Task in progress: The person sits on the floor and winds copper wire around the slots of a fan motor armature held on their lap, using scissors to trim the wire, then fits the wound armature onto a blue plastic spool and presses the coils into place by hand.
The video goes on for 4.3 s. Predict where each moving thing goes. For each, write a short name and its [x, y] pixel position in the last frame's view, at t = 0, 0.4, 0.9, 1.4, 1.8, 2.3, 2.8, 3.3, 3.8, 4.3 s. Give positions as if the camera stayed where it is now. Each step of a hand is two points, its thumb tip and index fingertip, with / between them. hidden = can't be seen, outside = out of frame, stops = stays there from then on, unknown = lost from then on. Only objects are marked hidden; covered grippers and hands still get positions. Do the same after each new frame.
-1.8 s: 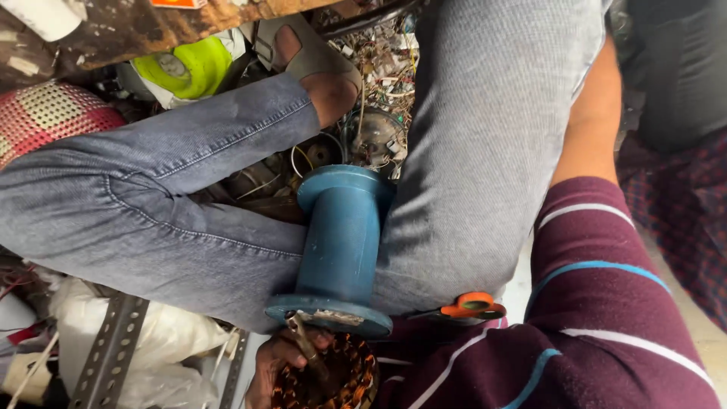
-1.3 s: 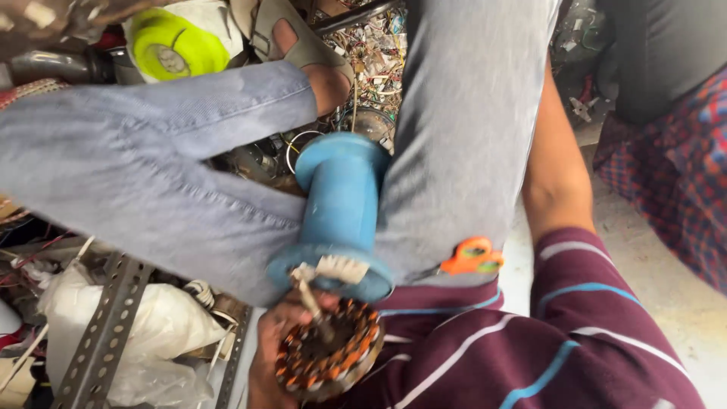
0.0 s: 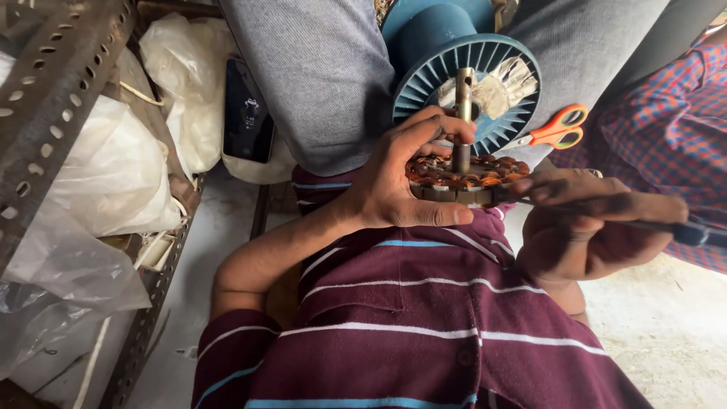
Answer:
blue-handled screwdriver: [636, 224] [615, 215] [607, 243] [625, 210] [637, 252] [631, 184] [625, 214] [610, 253] [632, 256] hidden
left hand: [466, 220]/[469, 141] [462, 222]/[461, 132] [463, 223]/[461, 121] [467, 228]/[464, 131] [466, 231]/[463, 129] [473, 227]/[465, 133] [471, 234]/[466, 140] [471, 232]/[460, 147] stops
right hand: [595, 217]/[637, 199] [561, 219]/[649, 193] [541, 203]/[566, 198] [539, 239]/[555, 210] [535, 238]/[541, 219] [553, 220]/[564, 203] [545, 214]/[567, 198] [522, 226]/[537, 215] [528, 222]/[541, 221] [588, 240]/[599, 222]

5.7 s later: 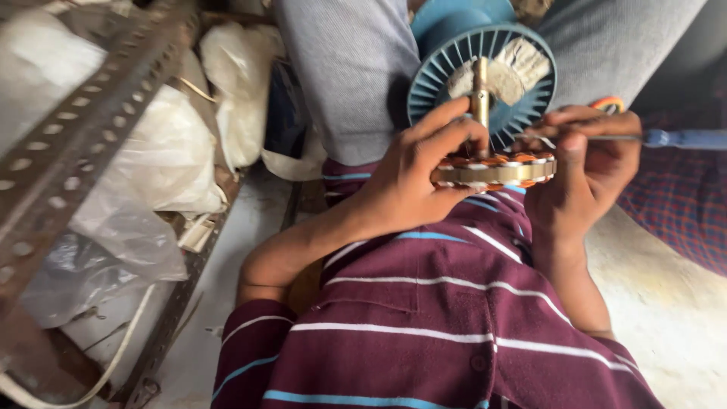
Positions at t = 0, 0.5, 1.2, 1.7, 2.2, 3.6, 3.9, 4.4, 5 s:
copper-wound fan motor armature: [491, 168] [479, 161] [489, 164] [483, 164] [486, 161] [491, 166] [496, 165] [505, 164] [514, 181]
blue-handled screwdriver: [636, 139] [625, 165] [655, 183] [635, 194] [615, 235] [623, 263] [681, 194] [638, 262] [695, 157]
left hand: [486, 188]/[484, 142] [484, 181]/[478, 110] [480, 175]/[488, 144] [477, 173]/[484, 142] [466, 168]/[484, 142] [467, 176]/[493, 143] [474, 188]/[496, 151] [479, 197]/[502, 150] [497, 200]/[512, 154]
right hand: [571, 132]/[579, 131] [562, 154]/[577, 148] [581, 183]/[600, 170] [558, 197]/[591, 171] [527, 183]/[538, 203] [514, 198]/[540, 199] [587, 193]/[596, 179] [532, 204]/[555, 195] [624, 162]/[605, 159]

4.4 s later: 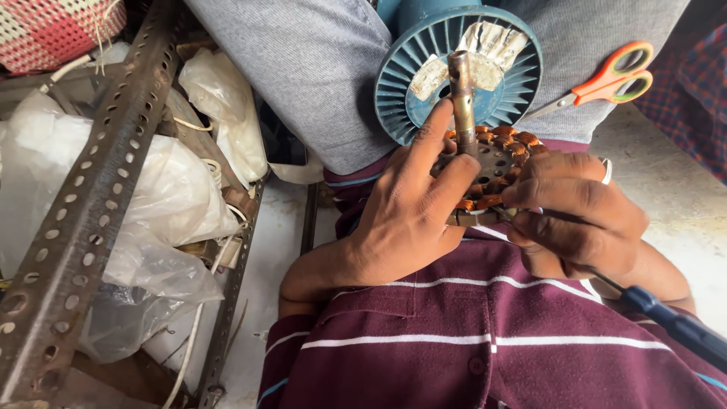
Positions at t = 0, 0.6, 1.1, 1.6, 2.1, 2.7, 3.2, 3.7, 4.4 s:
copper-wound fan motor armature: [482, 175] [490, 196] [505, 229] [501, 217] [494, 192] [499, 199] [515, 158] [483, 126] [476, 114]
blue-handled screwdriver: [624, 292] [699, 154] [691, 150] outside [694, 149] hidden hidden hidden hidden
left hand: [462, 211]/[472, 164] [477, 216]/[479, 172] [484, 240]/[525, 225] [489, 225]/[529, 295] [466, 228]/[513, 262] [518, 255]/[502, 109] [548, 198]/[538, 75] [453, 184]/[444, 146] [448, 139]/[455, 115]
right hand: [505, 227]/[527, 217] [609, 168]/[594, 158] [633, 150]/[607, 151] [654, 190]/[626, 161] [593, 172]/[576, 156] outside [714, 24]/outside [496, 163]/[508, 148] [506, 179]/[513, 175]

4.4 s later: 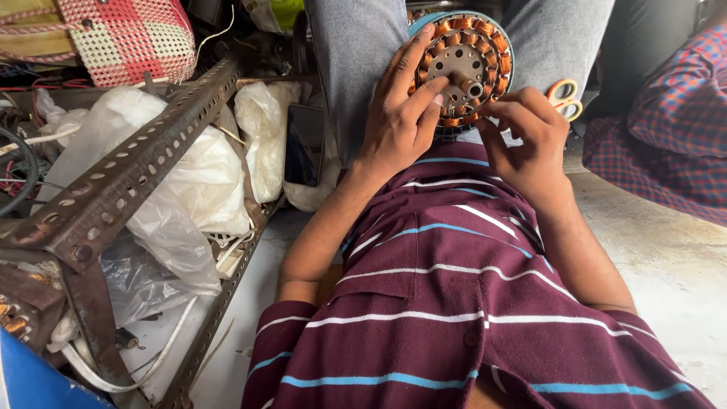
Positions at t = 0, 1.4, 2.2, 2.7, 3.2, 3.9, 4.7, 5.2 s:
copper-wound fan motor armature: [458, 72] [467, 68] [469, 65] [472, 69] [481, 94] [472, 89] [473, 84] [463, 82]
left hand: [440, 94]/[445, 82] [451, 111]/[445, 114] [455, 124]/[451, 121] [497, 117]/[485, 11] [518, 119]/[485, 45] [461, 111]/[458, 101] [458, 113]/[465, 100] [468, 131]/[460, 121]
right hand: [481, 120]/[485, 109] [478, 119]/[493, 89] [478, 119]/[501, 77] [479, 124]/[509, 82] [537, 79]/[543, 40] [518, 108]/[539, 81] [480, 114]/[483, 106] [485, 115]/[490, 112]

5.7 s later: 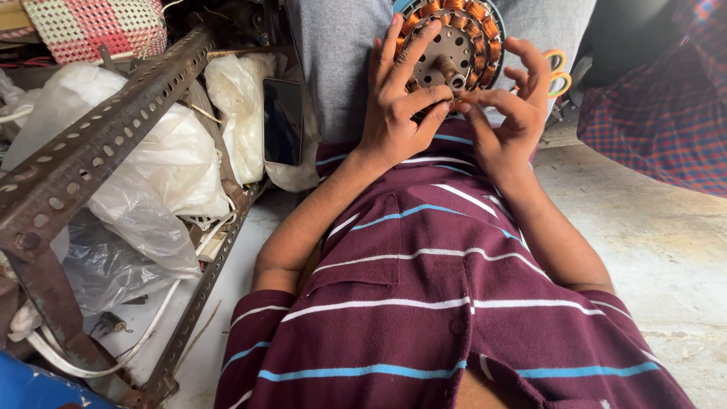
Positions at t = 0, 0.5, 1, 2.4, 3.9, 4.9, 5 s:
left hand: [452, 104]/[450, 98] [438, 114]/[435, 98] [445, 116]/[441, 118] [447, 96]/[441, 98] [455, 97]/[450, 94] [457, 94]/[440, 95] [457, 93]/[443, 95]
right hand: [460, 104]/[467, 100] [461, 107]/[467, 94] [480, 69]/[492, 50] [494, 76]/[503, 63] [490, 84]/[501, 54] [503, 81]/[513, 72] [505, 83]/[513, 72]

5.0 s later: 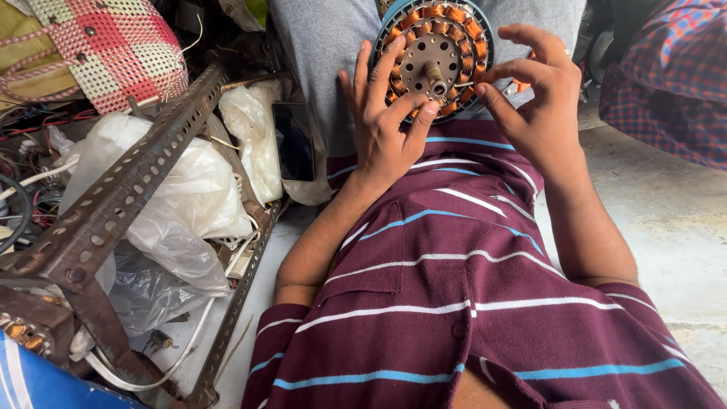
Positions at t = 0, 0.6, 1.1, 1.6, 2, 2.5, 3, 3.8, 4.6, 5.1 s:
copper-wound fan motor armature: [433, 60] [434, 60] [432, 62] [429, 63] [412, 71] [409, 83] stops
orange-handled scissors: [525, 82] [525, 82] [525, 82] [518, 80] [501, 84] [515, 94] [471, 148] [463, 145] [500, 95] [481, 92]
left hand: [436, 106]/[426, 107] [429, 105]/[428, 109] [423, 106]/[423, 109] [425, 118]/[414, 110] [421, 113]/[417, 112] [423, 112]/[419, 108] [428, 114]/[422, 107] [431, 115]/[421, 112] [420, 120]/[414, 112] [420, 121]/[415, 119]
right hand: [480, 91]/[487, 81] [482, 93]/[486, 86] [473, 93]/[487, 76] [533, 78]/[550, 62] [533, 80]/[521, 69] [532, 105]/[521, 87] [478, 171]/[474, 147] [470, 165]/[466, 139] [493, 112]/[511, 86] [493, 85]/[491, 80]

